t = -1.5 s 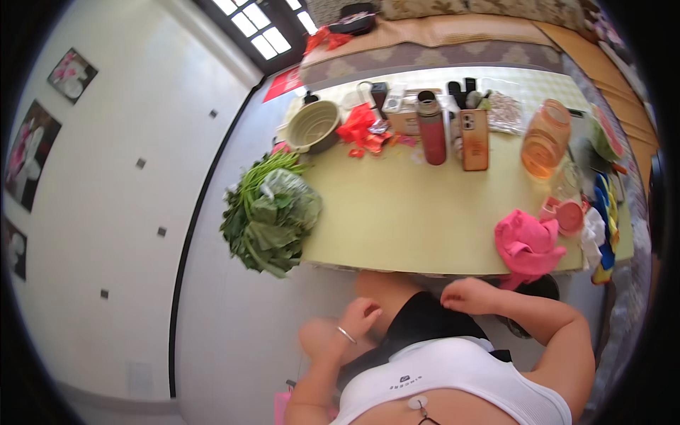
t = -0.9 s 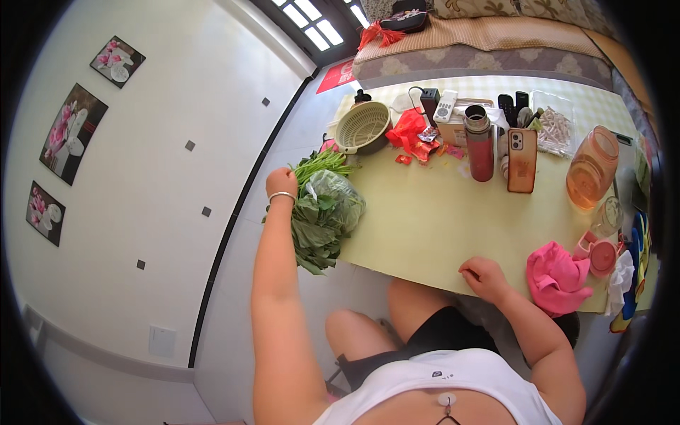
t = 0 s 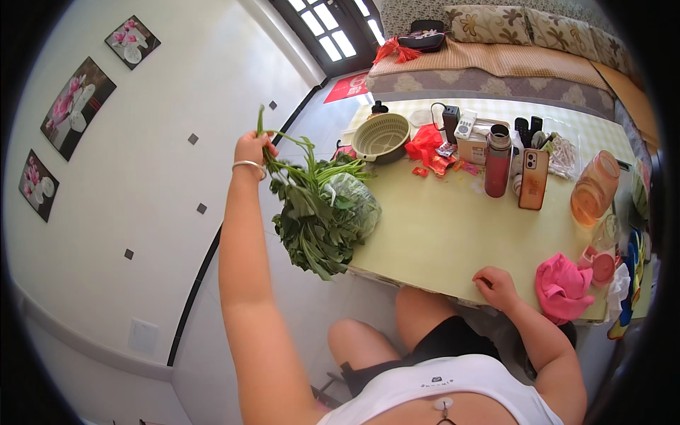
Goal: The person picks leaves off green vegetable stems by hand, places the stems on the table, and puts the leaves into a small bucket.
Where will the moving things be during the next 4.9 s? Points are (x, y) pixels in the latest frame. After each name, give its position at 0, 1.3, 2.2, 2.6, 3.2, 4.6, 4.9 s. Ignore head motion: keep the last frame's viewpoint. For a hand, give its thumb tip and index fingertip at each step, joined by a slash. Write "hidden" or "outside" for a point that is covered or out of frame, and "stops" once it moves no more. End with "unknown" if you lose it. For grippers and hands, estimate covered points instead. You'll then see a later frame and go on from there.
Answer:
bunch of green vegetable stems: (283, 172) (413, 195) (383, 197) (375, 199) (363, 194) (348, 200) (352, 215)
handful of green leaves: hidden hidden hidden hidden hidden (459, 232) (501, 231)
left hand: (266, 135)/(272, 134) (408, 186)/(417, 183) (372, 170)/(380, 171) (362, 171)/(371, 169) (350, 170)/(360, 166) (318, 178)/(328, 170) (357, 191)/(359, 188)
right hand: (480, 281)/(478, 279) (425, 201)/(425, 200) (421, 208)/(418, 206) (434, 216)/(427, 214) (438, 218)/(431, 213) (467, 203)/(464, 206) (493, 203)/(492, 204)

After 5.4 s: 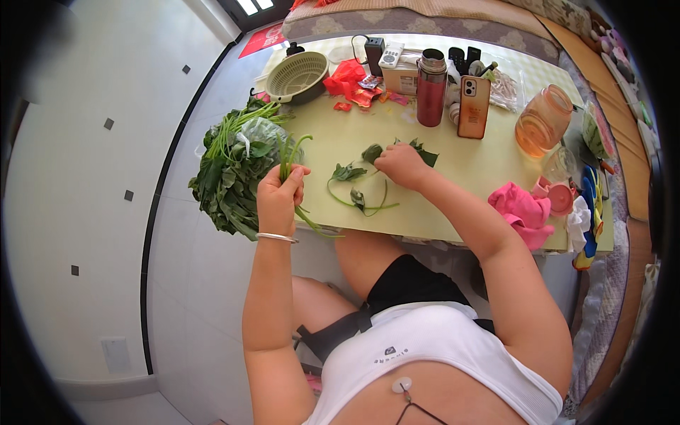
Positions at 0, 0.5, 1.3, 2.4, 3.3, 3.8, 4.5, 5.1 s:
bunch of green vegetable stems: (291, 191) (322, 177) (315, 188) (366, 202) (302, 171) (306, 172) (291, 191) (315, 178)
handful of green leaves: (422, 155) (422, 155) (422, 155) (436, 176) (384, 201) (386, 204) (425, 186) (466, 200)
left hand: (301, 169)/(305, 172) (332, 150)/(333, 145) (310, 158)/(315, 164) (368, 207)/(365, 200) (303, 150)/(304, 145) (304, 156)/(307, 149) (289, 176)/(292, 172) (323, 161)/(325, 162)
right hand: (386, 167)/(384, 169) (348, 173)/(346, 170) (361, 156)/(359, 158) (445, 158)/(441, 154) (367, 197)/(363, 191) (377, 188)/(375, 189) (433, 188)/(437, 177) (468, 183)/(459, 173)

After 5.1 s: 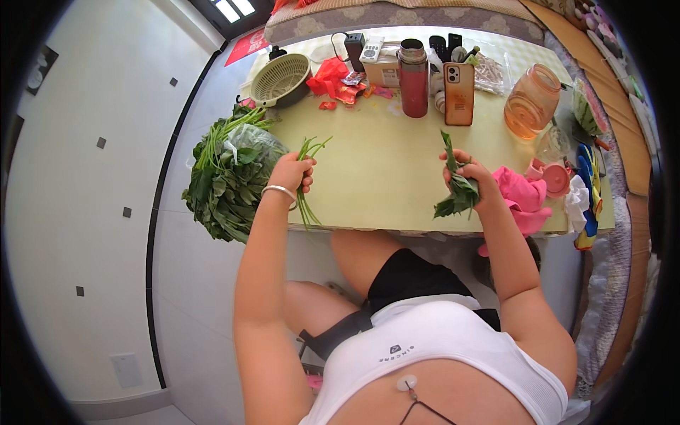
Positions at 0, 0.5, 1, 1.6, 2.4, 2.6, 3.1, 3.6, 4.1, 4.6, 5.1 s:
bunch of green vegetable stems: (305, 178) (319, 163) stops
handful of green leaves: (459, 189) (488, 200) (549, 213) (538, 210) (416, 185) (436, 184) (539, 237) (494, 225) (483, 220) (509, 227) (540, 280)
left hand: (311, 161)/(314, 162) (317, 159)/(307, 153) (312, 174)/(312, 168) (322, 196)/(324, 188) (304, 239)/(305, 235) (288, 256)/(287, 252) (293, 283)/(285, 280) (298, 282)/(290, 283) (298, 283)/(289, 283) (289, 286)/(283, 286) (284, 287)/(280, 290)
right hand: (460, 171)/(449, 162) (493, 182)/(482, 173) (558, 193)/(546, 179) (549, 187)/(538, 176) (414, 168)/(405, 162) (440, 166)/(429, 160) (539, 221)/(529, 216) (496, 204)/(489, 203) (482, 200)/(476, 199) (508, 211)/(500, 212) (537, 261)/(536, 263)

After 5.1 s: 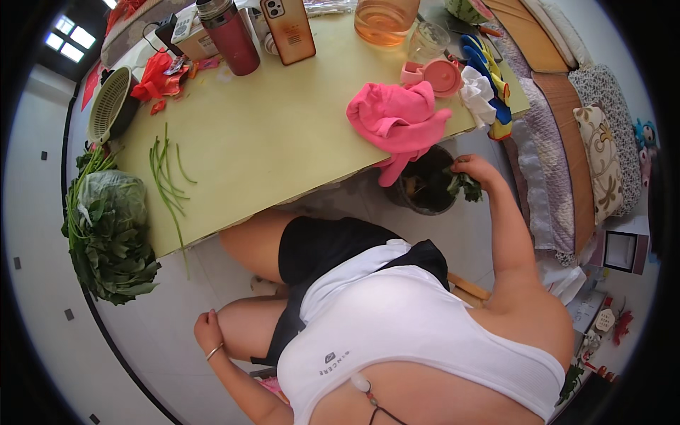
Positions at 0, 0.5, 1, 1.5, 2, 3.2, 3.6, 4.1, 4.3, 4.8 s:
handful of green leaves: (465, 185) (441, 186) hidden hidden hidden (159, 404) (159, 404) (159, 404) hidden hidden
small dark bucket with plastic liner: (422, 180) (422, 180) (422, 180) (425, 179) (517, 210) (145, 331) (160, 359) (222, 302) (238, 287) (228, 290)
left hand: (211, 311)/(211, 316) (211, 314)/(211, 321) (211, 316)/(211, 322) (212, 314)/(212, 321) (213, 310)/(214, 316) (227, 345)/(227, 352) (215, 355)/(211, 355) (233, 365)/(229, 367) (231, 361)/(229, 364) (194, 342)/(189, 342)
right hand: (453, 167)/(453, 169) (448, 164)/(444, 168) (455, 178)/(460, 177) (442, 198)/(443, 196) (548, 176)/(542, 167) (124, 275)/(122, 257) (106, 307)/(113, 293) (220, 273)/(224, 268) (237, 262)/(241, 256) (227, 298)/(224, 293)

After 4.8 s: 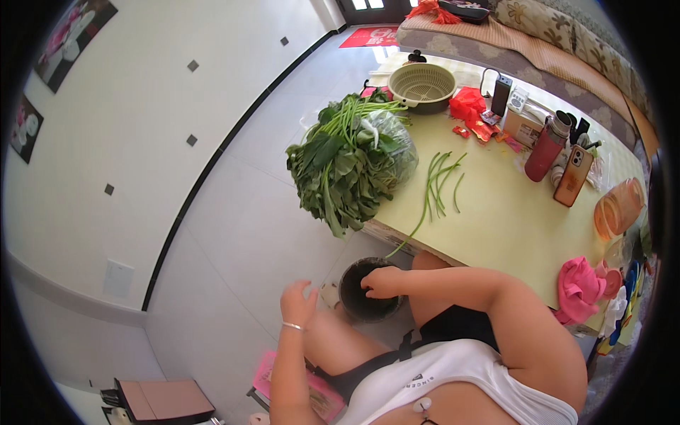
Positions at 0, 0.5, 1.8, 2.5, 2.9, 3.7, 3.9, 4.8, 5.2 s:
bunch of leafy green stems: hidden hidden (285, 138) (328, 269) (335, 268) (328, 286) (319, 286) stops
left hand: (315, 287)/(309, 282) (350, 110)/(338, 115) (270, 111)/(278, 111) (321, 256)/(324, 254) (326, 256)/(331, 255) (309, 263)/(312, 262) (296, 262)/(300, 261) (261, 271)/(266, 269) (275, 269)/(279, 269)
right hand: (371, 291)/(370, 285) (385, 283)/(381, 279) (389, 277)/(384, 275) (345, 272)/(341, 262) (353, 268)/(354, 265) (365, 259)/(362, 258) (363, 287)/(359, 284) (385, 260)/(382, 266) (357, 289)/(355, 284)

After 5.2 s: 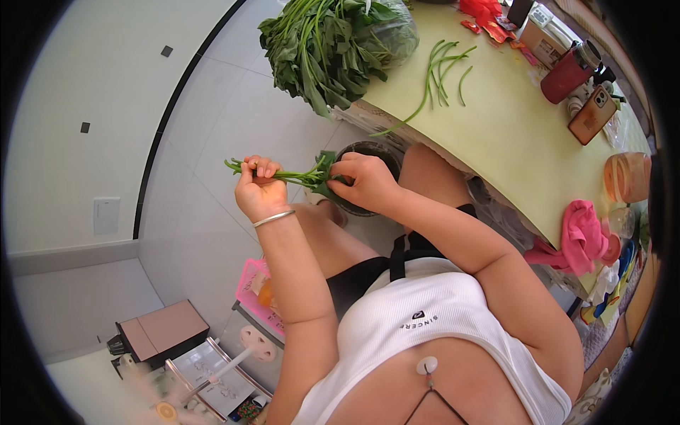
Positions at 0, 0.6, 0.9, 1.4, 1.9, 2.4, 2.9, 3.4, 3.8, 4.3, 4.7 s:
bunch of leafy green stems: (289, 175) (262, 189) (269, 204) (276, 213) (279, 218) (288, 216) (284, 219) (292, 213) (301, 193) (306, 184) (304, 184)
left hand: (241, 163)/(245, 161) (208, 179)/(214, 178) (214, 192)/(225, 194) (242, 212)/(256, 214) (242, 218)/(256, 221) (256, 218)/(269, 222) (240, 219)/(254, 221) (253, 208)/(270, 206) (247, 169)/(252, 167) (259, 165)/(264, 161) (253, 169)/(261, 167)
right hand: (337, 182)/(335, 176) (357, 167)/(356, 161) (336, 170)/(331, 164) (323, 199)/(321, 196) (333, 196)/(323, 191) (333, 186)/(329, 187) (329, 216)/(323, 212) (348, 167)/(348, 172) (357, 177)/(353, 172) (337, 180)/(340, 173) (350, 163)/(346, 166)

